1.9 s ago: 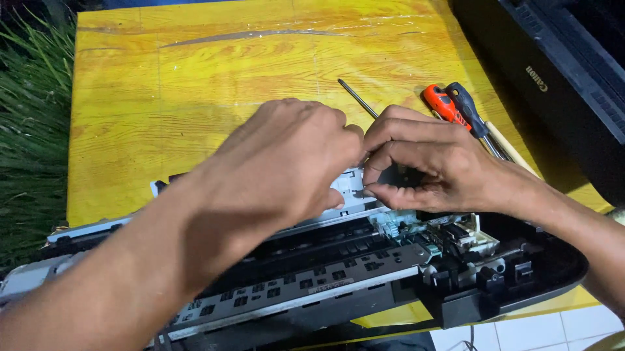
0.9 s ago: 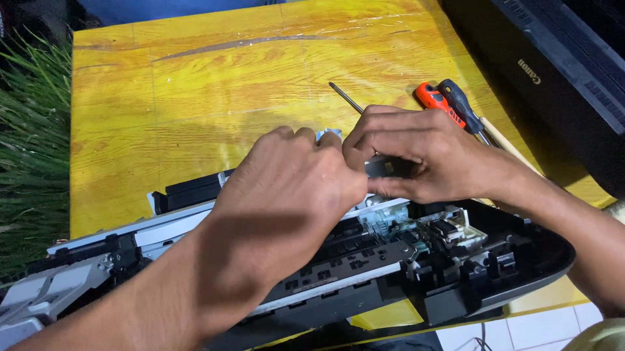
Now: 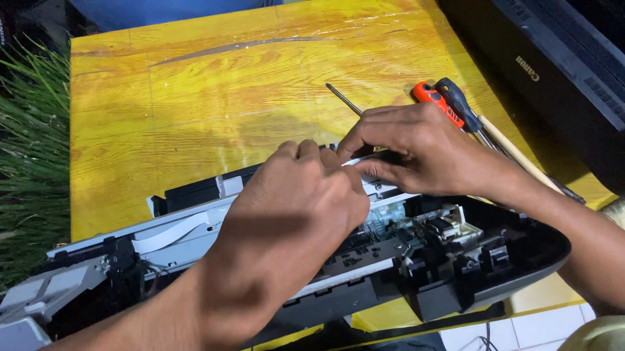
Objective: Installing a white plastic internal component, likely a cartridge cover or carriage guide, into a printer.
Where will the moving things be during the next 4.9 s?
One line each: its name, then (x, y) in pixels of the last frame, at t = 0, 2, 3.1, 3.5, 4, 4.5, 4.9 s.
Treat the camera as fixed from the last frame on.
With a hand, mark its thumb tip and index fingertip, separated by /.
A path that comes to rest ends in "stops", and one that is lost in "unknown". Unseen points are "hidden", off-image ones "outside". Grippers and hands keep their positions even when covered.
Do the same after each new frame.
white ribbon cable with plastic guide: (350, 164) (331, 164) (341, 179) (332, 186) (332, 184) (339, 186) (327, 186)
left hand: (314, 184)/(326, 192) (303, 203)/(308, 222) (329, 187)/(308, 204) (269, 209)/(283, 221) (296, 220)/(283, 263) (334, 206)/(306, 214) (310, 200)/(282, 206)
right hand: (348, 176)/(341, 160) (344, 173)/(335, 160) (345, 184)/(338, 173) stops

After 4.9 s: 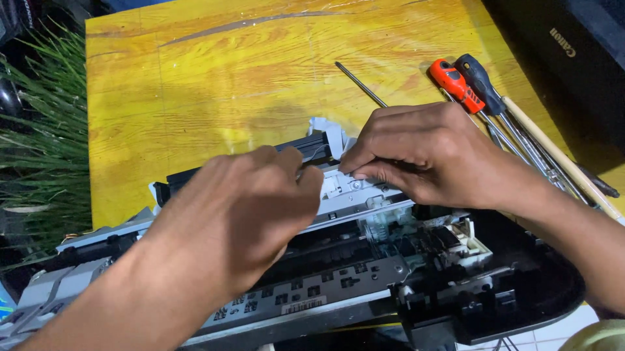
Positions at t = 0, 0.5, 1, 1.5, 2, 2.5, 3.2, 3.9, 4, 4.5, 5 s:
opened printer chassis: (305, 250) (305, 250) (305, 250) (306, 243) (300, 231) (295, 229) (273, 248) (285, 249) (282, 251) (268, 258) (268, 257)
white ribbon cable with plastic guide: (329, 184) (326, 183) (306, 193) (306, 186) (281, 186) (262, 193) (232, 213) (243, 202) (238, 203) (222, 211) (221, 213)
left hand: (312, 197)/(283, 203) (264, 203)/(267, 208) (239, 191)/(247, 193) (230, 178)/(229, 210) (236, 181)/(218, 170) (201, 220)/(195, 193) (192, 213)/(192, 218) (201, 207)/(235, 181) (196, 204)/(233, 174) (154, 199)/(179, 206) (187, 228)/(169, 212)
right hand: (349, 186)/(343, 170) (348, 183)/(342, 167) (348, 184)/(342, 168) (346, 179)/(344, 170) (346, 174)/(344, 160) (343, 169)/(335, 152) (279, 218)/(243, 204) (297, 212)/(244, 210) (296, 212)/(242, 210) (292, 208)/(240, 209) (293, 205)/(238, 212)

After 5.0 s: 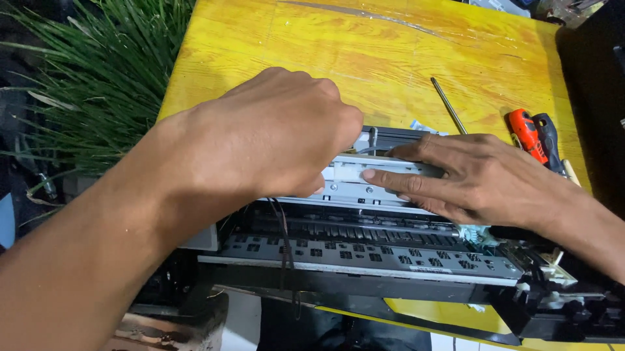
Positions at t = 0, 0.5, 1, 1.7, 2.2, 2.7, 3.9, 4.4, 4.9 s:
opened printer chassis: (371, 228) (369, 231) (367, 232) (363, 237) (362, 237) (366, 238) (364, 243) (360, 242) (365, 237)
white ribbon cable with plastic guide: (349, 173) (349, 176) (350, 177) (350, 183) (348, 183) (349, 187) (347, 189) (350, 189) (352, 184)
left hand: (306, 175)/(304, 153) (303, 157)/(313, 165) (298, 166)/(313, 174) (293, 164)/(310, 179) (300, 183)/(313, 182) (300, 182)/(323, 199) (290, 188)/(296, 184) (323, 194)/(312, 193) (305, 210)/(311, 206)
right hand: (409, 189)/(372, 176) (409, 189)/(374, 176) (408, 189)/(374, 174) (433, 170)/(376, 181) (434, 173)/(374, 180) (432, 178)/(374, 180) (436, 182)/(371, 186) (443, 180)/(373, 187) (417, 196)/(372, 180)

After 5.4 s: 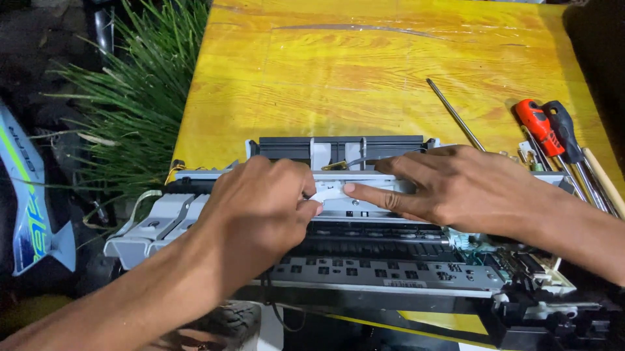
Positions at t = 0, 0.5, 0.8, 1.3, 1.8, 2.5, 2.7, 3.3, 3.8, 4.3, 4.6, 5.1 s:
opened printer chassis: (353, 240) (358, 248) (357, 248) (358, 250) (358, 252) (361, 256) (359, 257) (358, 252) (355, 251) (358, 254) (358, 253) (356, 243)
white ribbon cable with plastic guide: (329, 193) (329, 198) (330, 196) (333, 198) (330, 203) (328, 208) (329, 208) (328, 202) (339, 200) (339, 199) (337, 197) (337, 187)
left hand: (316, 207)/(291, 216) (301, 201)/(288, 227) (302, 216)/(297, 216) (293, 215)/(292, 214) (313, 213)/(284, 237) (281, 224)/(304, 216) (276, 230)/(301, 220) (313, 218)/(323, 182) (283, 214)/(299, 210) (288, 214)/(308, 185) (311, 207)/(301, 186) (305, 185)/(288, 197)
right hand: (415, 187)/(354, 187) (432, 182)/(353, 191) (428, 179)/(354, 189) (407, 201)/(353, 191) (435, 182)/(353, 194) (424, 193)/(352, 199) (409, 204)/(351, 198) (402, 209)/(351, 193) (392, 219)/(363, 161) (375, 204)/(414, 192) (376, 204)/(403, 191) (377, 197)/(392, 184)

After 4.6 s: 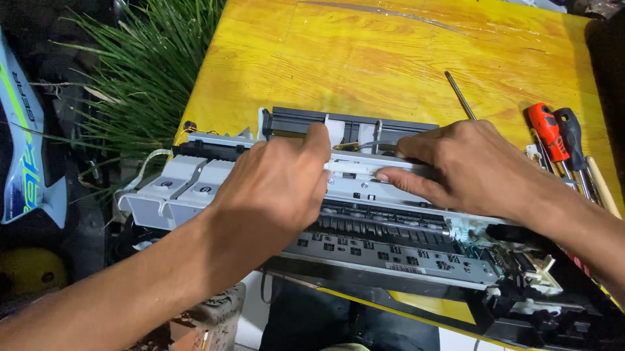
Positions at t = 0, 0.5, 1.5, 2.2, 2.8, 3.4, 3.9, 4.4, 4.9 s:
opened printer chassis: (361, 224) (360, 215) (362, 219) (363, 221) (362, 216) (365, 209) (367, 212) (367, 205) (368, 205)
white ribbon cable with plastic guide: (347, 168) (348, 159) (352, 166) (361, 168) (367, 162) (361, 157) (369, 162) (377, 155) (381, 155)
left hand: (322, 172)/(314, 151) (317, 152)/(299, 162) (333, 165)/(338, 161) (344, 165)/(326, 163) (344, 162)/(332, 150) (338, 149)/(344, 153) (347, 152)/(341, 150) (342, 136)/(352, 143) (341, 139)/(366, 141)
right hand: (384, 180)/(411, 171) (385, 173)/(400, 164) (387, 180)/(406, 172) (389, 179)/(418, 177) (398, 174)/(399, 160) (397, 166)/(404, 160) (390, 172)/(399, 164) (424, 157)/(400, 152) (428, 161)/(403, 157)

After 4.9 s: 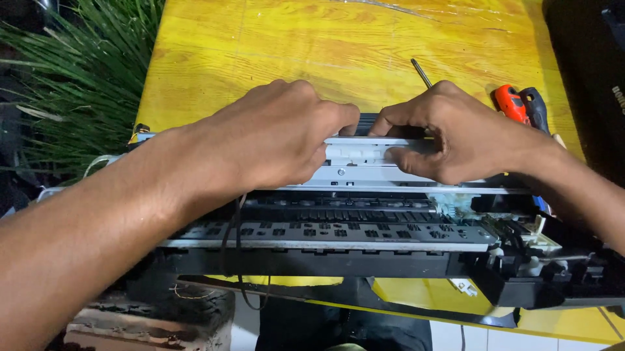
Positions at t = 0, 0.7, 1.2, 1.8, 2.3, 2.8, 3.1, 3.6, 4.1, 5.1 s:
left hand: (305, 142)/(333, 140) (308, 146)/(331, 142) (320, 145)/(329, 134) (317, 148)/(335, 129) (319, 154)/(331, 138) (308, 149)/(301, 153) (308, 155)/(309, 154) (320, 155)/(322, 146) (289, 142)/(300, 153) (295, 145)/(317, 148)
right hand: (399, 155)/(373, 153) (368, 155)/(376, 157) (380, 170)/(372, 121) (384, 184)/(370, 147) (381, 178)/(366, 152) (382, 179)/(375, 152) (381, 176)/(377, 159) (379, 177)/(371, 152) (385, 171)/(373, 151) (390, 168)/(364, 151)

